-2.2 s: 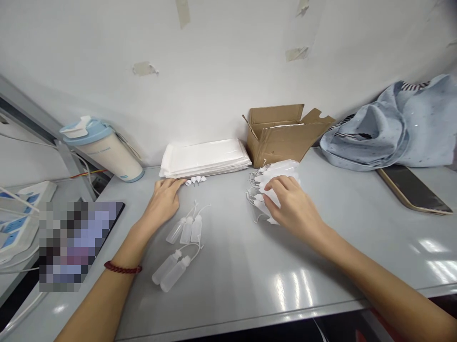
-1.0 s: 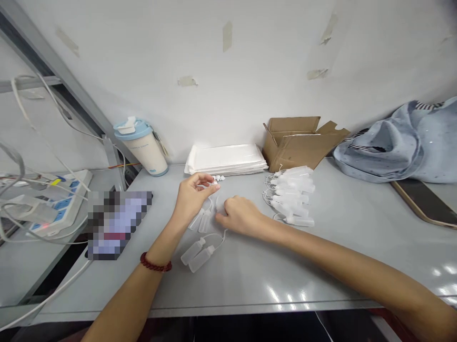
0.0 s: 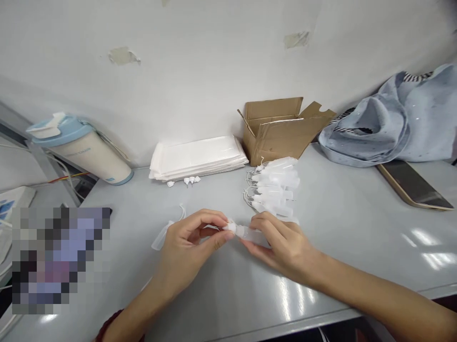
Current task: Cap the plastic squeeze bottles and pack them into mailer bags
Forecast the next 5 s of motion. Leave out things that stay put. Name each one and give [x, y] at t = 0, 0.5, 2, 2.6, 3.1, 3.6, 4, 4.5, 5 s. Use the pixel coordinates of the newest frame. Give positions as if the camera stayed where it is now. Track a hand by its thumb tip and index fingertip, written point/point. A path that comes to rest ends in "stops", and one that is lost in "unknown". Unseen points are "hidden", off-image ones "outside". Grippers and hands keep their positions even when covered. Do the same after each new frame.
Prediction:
translucent squeeze bottle: [250, 235] [250, 233] [253, 235] [253, 237] [253, 241] [245, 239] [247, 243] [276, 193] [275, 192]
white needle-tip cap: [231, 226] [234, 230] [236, 235] [238, 239] [239, 242] [234, 244] [236, 245] [258, 190] hidden
left hand: [231, 231]/[229, 228] [234, 232]/[230, 234] [238, 237]/[239, 253] [237, 247]/[239, 254] [240, 246]/[230, 272] [234, 247]/[234, 252] [240, 251]/[229, 269] [177, 195]/[181, 196] [174, 192]/[180, 184]
right hand: [247, 239]/[252, 233] [248, 239]/[251, 233] [246, 247]/[249, 233] [247, 238]/[242, 240] [256, 244]/[244, 238] [248, 228]/[248, 248] [248, 235]/[248, 251] [269, 196]/[268, 188] [274, 191]/[269, 185]

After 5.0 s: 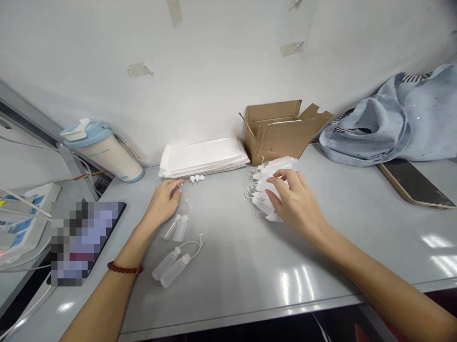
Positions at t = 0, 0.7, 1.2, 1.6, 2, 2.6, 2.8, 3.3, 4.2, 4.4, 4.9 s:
translucent squeeze bottle: [174, 271] [180, 268] [191, 267] [228, 235] [232, 237] [233, 239] [235, 232] [241, 219] [242, 221] stops
white needle-tip cap: [179, 185] [179, 196] [159, 186] [178, 201] [208, 217] [218, 219] [219, 216] [218, 215] [221, 218] [221, 218] [225, 219]
left hand: [181, 189]/[186, 182] [191, 195]/[188, 192] [170, 179]/[165, 179] [192, 189]/[194, 190] [223, 210]/[222, 213] [228, 216]/[228, 224] [226, 214]/[227, 215] [228, 213]/[229, 231] [230, 214]/[229, 237] [233, 223]/[231, 236] [230, 220]/[235, 231]
right hand: [273, 188]/[268, 183] [193, 284]/[175, 278] [201, 279]/[188, 271] [235, 239]/[224, 236] [241, 242]/[230, 245] [245, 240]/[230, 249] [249, 236]/[232, 241] [256, 222]/[239, 229] [247, 225]/[237, 221] [248, 227]/[240, 220] [249, 229]/[240, 224]

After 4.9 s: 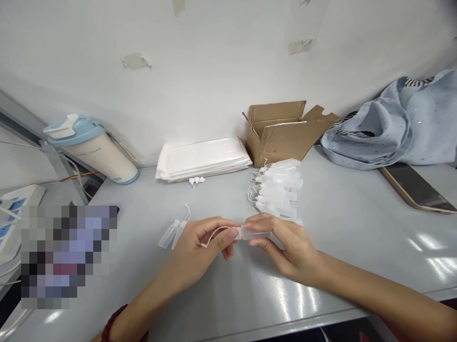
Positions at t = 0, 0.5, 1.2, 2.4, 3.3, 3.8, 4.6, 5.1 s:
translucent squeeze bottle: [253, 232] [255, 233] [254, 238] [248, 242] [285, 175] [282, 177] hidden hidden
white needle-tip cap: [236, 233] [237, 236] [237, 238] [238, 244] [267, 170] hidden hidden hidden
left hand: [236, 228]/[241, 240] [242, 242]/[241, 240] [238, 240]/[229, 264] [242, 249]/[229, 267] [181, 195]/[191, 185] [183, 196]/[196, 182] [182, 196]/[182, 196] [180, 194]/[181, 195]
right hand: [257, 239]/[248, 234] [254, 238]/[248, 231] [254, 243]/[246, 236] [249, 235]/[244, 249] [282, 177]/[274, 170] [275, 193]/[267, 188] [181, 290]/[182, 271] [145, 299]/[183, 269]

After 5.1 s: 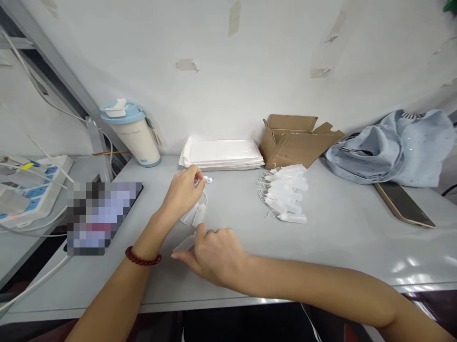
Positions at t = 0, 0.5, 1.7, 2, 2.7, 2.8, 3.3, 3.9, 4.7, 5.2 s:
translucent squeeze bottle: [184, 246] [178, 252] [247, 210] [247, 211] [245, 213] [244, 211] [249, 207] [250, 209] [256, 214] [257, 213]
white needle-tip cap: hidden hidden [248, 201] [249, 203] [247, 201] [248, 197] [249, 196] [253, 199] [257, 197] [257, 201]
left hand: [203, 180]/[203, 181] [204, 180]/[204, 181] [245, 211]/[242, 212] [244, 213]/[243, 216] [241, 214]/[237, 210] [242, 209]/[234, 206] [244, 203]/[240, 204] [244, 204]/[241, 214] [248, 208]/[250, 209] [247, 206]/[244, 216]
right hand: [171, 260]/[199, 245] [167, 258]/[190, 252] [248, 218]/[242, 199] [247, 218]/[243, 197] [246, 219]/[242, 210] [247, 217]/[243, 209] [252, 214]/[248, 204] [255, 217]/[247, 204] [257, 217]/[252, 203] [256, 218]/[253, 205]

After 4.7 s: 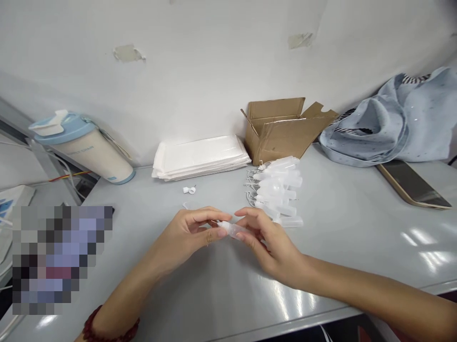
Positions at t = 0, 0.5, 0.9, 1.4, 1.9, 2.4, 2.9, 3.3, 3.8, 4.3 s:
translucent squeeze bottle: [239, 231] [240, 229] [240, 226] [241, 227] [240, 229] [244, 232] [246, 219] [245, 222] [243, 231] [267, 189]
left hand: [228, 225]/[232, 223] [228, 222]/[228, 231] [226, 219]/[226, 234] [231, 224]/[233, 241] [229, 220]/[227, 246] [234, 232]/[237, 243] [209, 206]/[208, 216] [228, 222]/[229, 245] [230, 232]/[214, 258] [209, 206]/[211, 218]
right hand: [241, 234]/[234, 216] [241, 234]/[236, 218] [240, 225]/[238, 213] [241, 224]/[239, 219] [239, 224]/[240, 220] [241, 217]/[244, 227] [245, 225]/[242, 215] [249, 223]/[240, 220] [246, 236]/[235, 228] [260, 196]/[253, 187]

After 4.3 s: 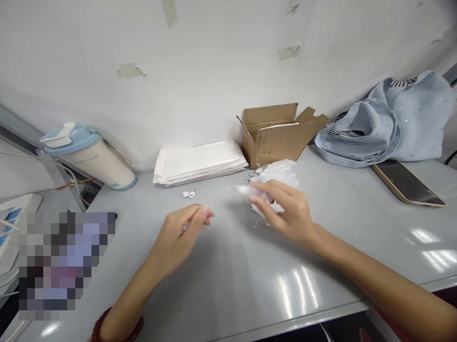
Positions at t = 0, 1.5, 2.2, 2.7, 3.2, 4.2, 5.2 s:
translucent squeeze bottle: hidden [171, 248] [196, 217] [234, 226] [249, 224] [250, 233] [246, 230]
white needle-tip cap: [186, 195] [178, 200] [169, 202] [214, 216] [228, 225] [235, 234] [231, 233]
left hand: [206, 209]/[209, 221] [186, 198]/[185, 194] [181, 197]/[179, 193] [220, 212]/[221, 213] [231, 229]/[231, 223] [234, 237]/[234, 245] [236, 237]/[237, 241]
right hand: [254, 198]/[248, 191] [177, 237]/[192, 245] [202, 217]/[212, 224] [237, 228]/[243, 228] [251, 235]/[243, 226] [246, 220]/[263, 244] [248, 225]/[249, 236]

